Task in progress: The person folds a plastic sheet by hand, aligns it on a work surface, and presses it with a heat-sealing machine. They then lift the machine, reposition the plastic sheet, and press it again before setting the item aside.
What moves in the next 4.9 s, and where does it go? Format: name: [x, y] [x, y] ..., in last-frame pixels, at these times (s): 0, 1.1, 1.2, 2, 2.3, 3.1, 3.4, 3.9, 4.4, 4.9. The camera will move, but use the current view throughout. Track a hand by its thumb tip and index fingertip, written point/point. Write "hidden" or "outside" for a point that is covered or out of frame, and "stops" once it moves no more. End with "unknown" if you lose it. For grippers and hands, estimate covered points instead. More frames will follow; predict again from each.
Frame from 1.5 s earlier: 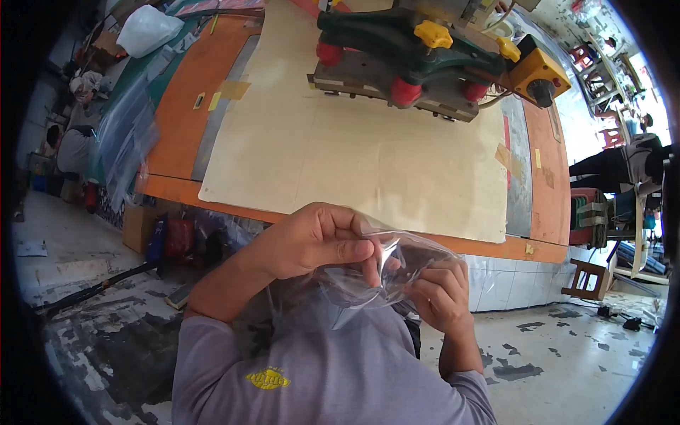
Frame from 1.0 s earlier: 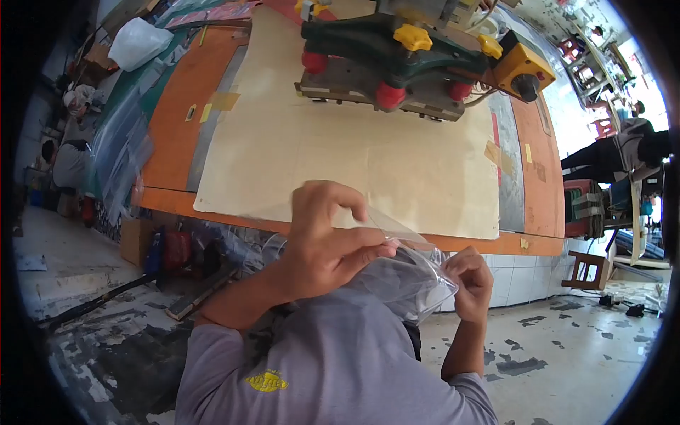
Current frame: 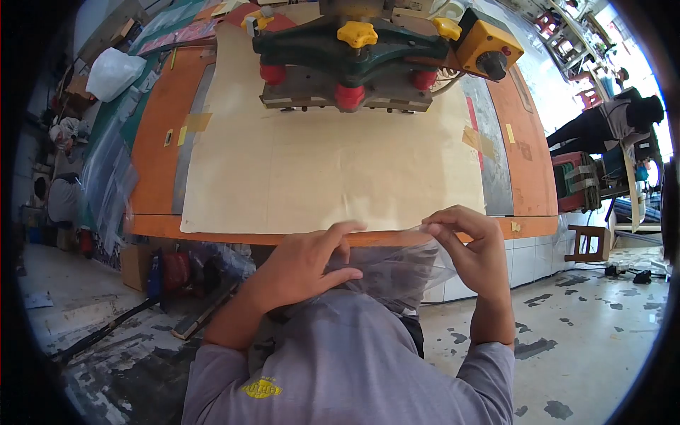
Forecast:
clear plastic sheet bag: [382, 271] [348, 219] [348, 218] [346, 206] [346, 199] [348, 198] [345, 198] [338, 204] stops
left hand: [359, 273]/[355, 248] [276, 156]/[286, 147] [282, 163]/[288, 147] [280, 159]/[301, 131] [281, 162]/[288, 136] [281, 160]/[290, 135] [280, 162]/[287, 138] [279, 174]/[281, 145] [278, 173]/[280, 144] [280, 168]/[280, 139]
right hand: [429, 228]/[428, 224] [416, 138]/[420, 133] [413, 139]/[416, 134] [401, 159]/[404, 137] [399, 159]/[406, 140] [404, 157]/[406, 137] [406, 155]/[409, 142] stops

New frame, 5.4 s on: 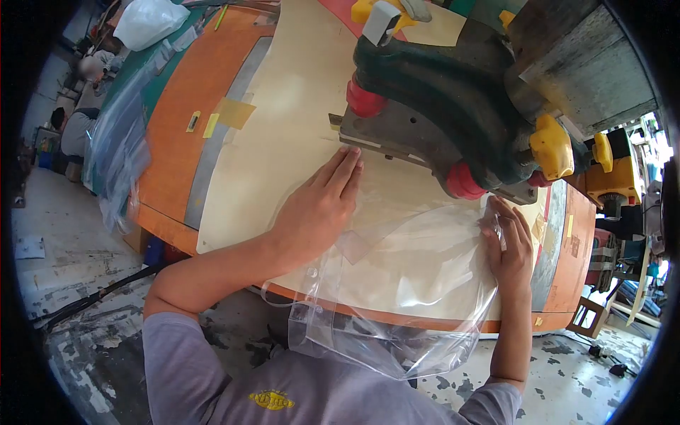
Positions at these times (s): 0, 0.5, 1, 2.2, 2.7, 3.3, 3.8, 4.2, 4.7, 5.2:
clear plastic sheet bag: [398, 271] [397, 271] [410, 276] [412, 276] [409, 274] [405, 279] [404, 281] [405, 280] [395, 268] [394, 267]
left hand: [344, 199]/[352, 165] [341, 199]/[353, 165] [339, 193]/[358, 163] [336, 199]/[358, 176] [315, 243]/[324, 220] [314, 245]/[318, 222] [314, 245]/[319, 224] [325, 238]/[330, 200] [337, 213]/[343, 169] [338, 208]/[343, 165]
right hand: [486, 229]/[496, 213] [484, 228]/[495, 213] [487, 229]/[497, 212] [497, 245]/[503, 224] [591, 258]/[592, 260] [586, 260]/[583, 264] [587, 261]/[585, 265] [526, 271]/[534, 249] [488, 265]/[502, 221] [486, 260]/[502, 220]

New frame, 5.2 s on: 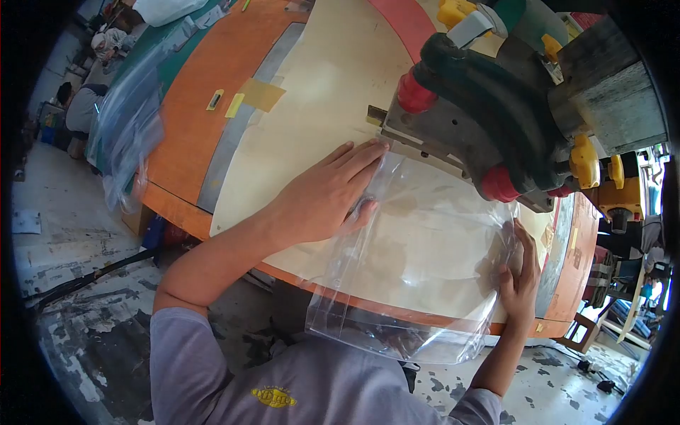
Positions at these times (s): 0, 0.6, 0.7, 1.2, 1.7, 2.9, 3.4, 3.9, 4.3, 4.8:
left hand: [367, 201]/[377, 158] [370, 203]/[375, 158] [369, 203]/[373, 161] [369, 200]/[377, 160] [371, 202]/[372, 164] [361, 213]/[392, 191] [326, 257]/[377, 245] [342, 203]/[370, 168] [359, 208]/[390, 165] [374, 207]/[386, 159]
right hand: [503, 262]/[518, 226] [503, 263]/[519, 227] [503, 262]/[519, 226] [502, 260]/[518, 225] [503, 261]/[518, 227] [505, 269]/[517, 232] [505, 281]/[521, 242] [501, 283]/[515, 248] [499, 282]/[515, 245] [499, 277]/[518, 242]

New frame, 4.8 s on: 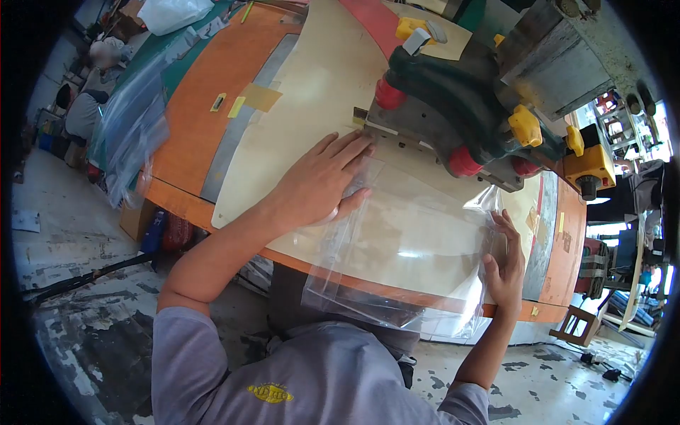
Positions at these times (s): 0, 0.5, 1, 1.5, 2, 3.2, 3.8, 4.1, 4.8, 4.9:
clear plastic sheet bag: [409, 244] [408, 244] [406, 244] [408, 246] [406, 246] [411, 251] [416, 249] [419, 250] [422, 262] [427, 275]
left hand: [362, 191]/[371, 148] [361, 190]/[368, 145] [360, 192]/[367, 145] [360, 191]/[367, 146] [360, 191]/[366, 149] [345, 211]/[352, 180] [346, 213]/[351, 181] [348, 212]/[354, 180] [335, 242]/[354, 232] [322, 253]/[344, 235]
right hand: [484, 252]/[500, 221] [483, 252]/[498, 220] [484, 252]/[498, 223] [484, 253]/[500, 221] [484, 254]/[498, 222] [486, 260]/[497, 233] [501, 230]/[503, 204] [497, 228]/[502, 208] [505, 238]/[514, 227] [512, 252]/[526, 240]

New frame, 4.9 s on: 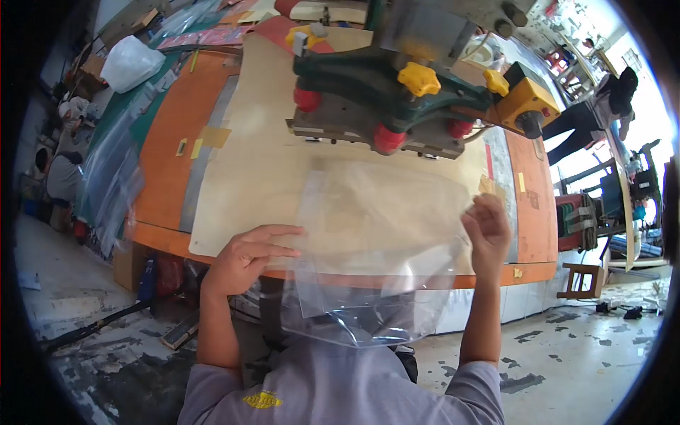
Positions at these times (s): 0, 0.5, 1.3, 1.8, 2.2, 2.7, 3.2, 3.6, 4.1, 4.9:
clear plastic sheet bag: [377, 255] [401, 272] [405, 270] [401, 269] [389, 269] [366, 269] [371, 299] [376, 298] [365, 292] [340, 299]
left hand: [280, 253]/[294, 234] [325, 221]/[331, 222] [332, 227]/[345, 226] [319, 214]/[332, 224] [301, 199]/[315, 209] [285, 199]/[279, 188] [390, 264]/[383, 256] [397, 257]/[390, 258] [382, 241]/[373, 238] [347, 317]/[367, 294]
right hand: [464, 217]/[473, 202] [503, 238]/[512, 233] [505, 239]/[511, 233] [508, 243]/[515, 238] [504, 246]/[509, 238] [473, 243]/[469, 247] [423, 266]/[424, 270] [422, 259]/[422, 266] [407, 287]/[404, 284] [393, 289]/[396, 285]

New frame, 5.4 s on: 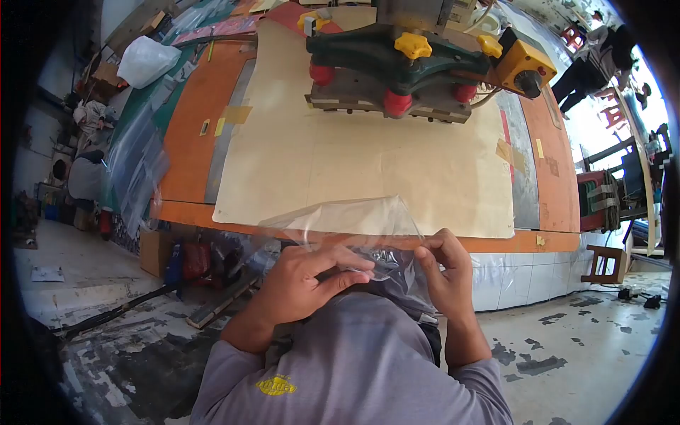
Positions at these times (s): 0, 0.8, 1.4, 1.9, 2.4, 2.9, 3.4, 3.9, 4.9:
clear plastic sheet bag: [356, 246] [398, 250] [406, 261] [407, 251] [409, 251] [410, 249] [405, 213] [401, 209] [402, 206]
left hand: [364, 282]/[363, 267] [406, 256]/[394, 247] [415, 244]/[412, 218] [389, 233]/[381, 225] [392, 239]/[385, 226] [381, 233]/[386, 222] [343, 150]/[337, 143] [335, 141]/[336, 133] [329, 142]/[332, 131]
right hand: [414, 249]/[420, 250] [434, 248]/[447, 233] [420, 232]/[425, 220] [430, 221]/[433, 211] [437, 213]/[438, 211] [441, 211]/[441, 208] [490, 141]/[485, 144] [470, 141]/[467, 147] [476, 138]/[470, 143]

